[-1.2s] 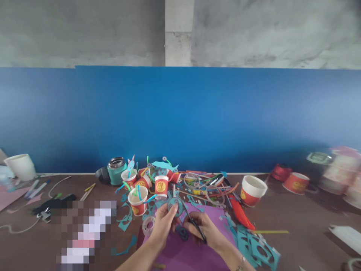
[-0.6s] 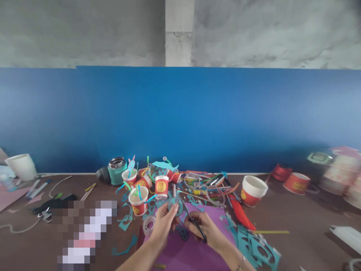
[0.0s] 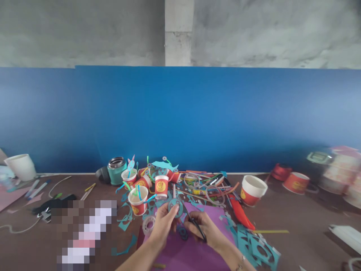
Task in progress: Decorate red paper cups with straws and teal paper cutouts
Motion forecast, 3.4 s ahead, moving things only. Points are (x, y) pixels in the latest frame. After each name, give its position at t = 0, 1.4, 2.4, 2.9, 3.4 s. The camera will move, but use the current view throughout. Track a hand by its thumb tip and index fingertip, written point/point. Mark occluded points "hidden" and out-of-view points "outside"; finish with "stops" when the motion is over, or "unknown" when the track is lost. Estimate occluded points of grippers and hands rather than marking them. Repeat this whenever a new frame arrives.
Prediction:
black-handled scissors: (192, 221) (193, 221) (193, 221) (198, 211) (200, 212)
left hand: (180, 204)/(177, 213) (181, 206)/(178, 215) (180, 206)/(177, 215) (180, 209)/(176, 216) (182, 213)/(182, 215)
right hand: (182, 224)/(188, 231) (183, 223)/(185, 230) (183, 225)/(187, 231) (192, 213)/(195, 210) (200, 215)/(197, 201)

